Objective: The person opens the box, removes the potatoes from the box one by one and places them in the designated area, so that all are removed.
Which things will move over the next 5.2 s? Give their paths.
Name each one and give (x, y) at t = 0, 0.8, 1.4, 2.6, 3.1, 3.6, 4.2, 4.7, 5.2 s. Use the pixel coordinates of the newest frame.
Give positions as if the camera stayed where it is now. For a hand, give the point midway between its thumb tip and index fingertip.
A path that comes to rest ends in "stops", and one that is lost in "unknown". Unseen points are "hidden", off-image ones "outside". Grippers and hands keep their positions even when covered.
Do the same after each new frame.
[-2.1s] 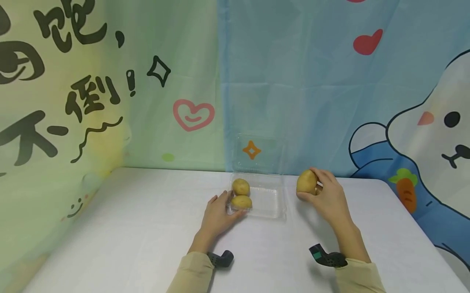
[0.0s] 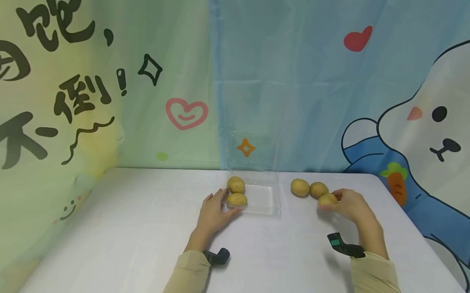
yellow potato: (328, 201) (321, 203) stops
right hand: (329, 200) (325, 201) (324, 202) (321, 203) (324, 200) (325, 188) (298, 180) (280, 183) (260, 187)

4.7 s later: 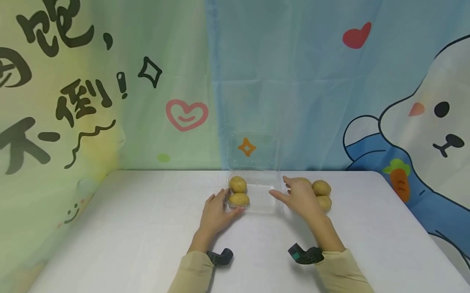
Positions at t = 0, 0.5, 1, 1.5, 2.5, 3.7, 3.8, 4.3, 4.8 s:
yellow potato: (239, 200) (239, 200) (239, 200) (239, 199) (240, 199) (248, 198) (248, 198) (249, 197) (252, 197)
right hand: (281, 182) (262, 186) (250, 196) (249, 195) (250, 197) (252, 194) (252, 195) (253, 193) (258, 194)

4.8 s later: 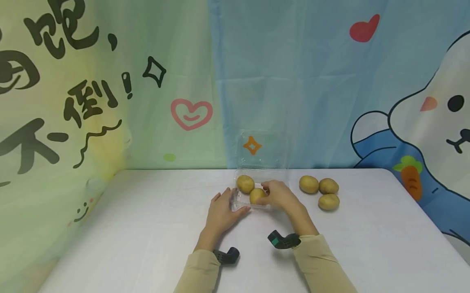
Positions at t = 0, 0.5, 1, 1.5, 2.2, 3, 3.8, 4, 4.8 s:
yellow potato: (258, 196) (257, 196) (257, 195) (259, 193) (270, 186) (301, 184) (306, 197) stops
right hand: (263, 192) (263, 193) (263, 193) (263, 192) (274, 183) (305, 181) (310, 198) stops

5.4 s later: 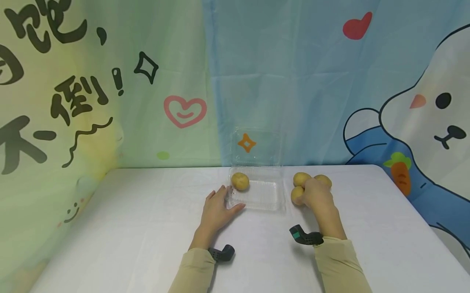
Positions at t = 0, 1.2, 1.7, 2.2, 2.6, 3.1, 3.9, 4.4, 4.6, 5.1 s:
right hand: (303, 195) (304, 184) (282, 167) (261, 173) (252, 176) (246, 184) (246, 182) (246, 182) (247, 182) (249, 178)

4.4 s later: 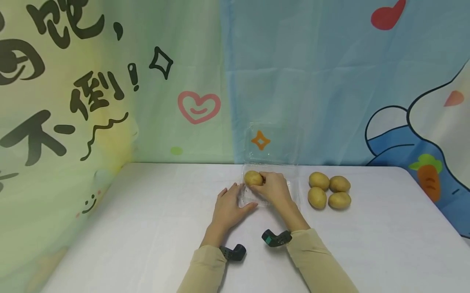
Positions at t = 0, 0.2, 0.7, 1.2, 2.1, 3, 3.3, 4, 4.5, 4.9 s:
yellow potato: (253, 178) (254, 178) (257, 173) (269, 167) (321, 166) (349, 174) (358, 180) (366, 190) (365, 196) (363, 198)
right hand: (259, 181) (259, 181) (262, 177) (276, 167) (328, 167) (355, 176) (364, 181) (374, 190) (371, 197) (369, 199)

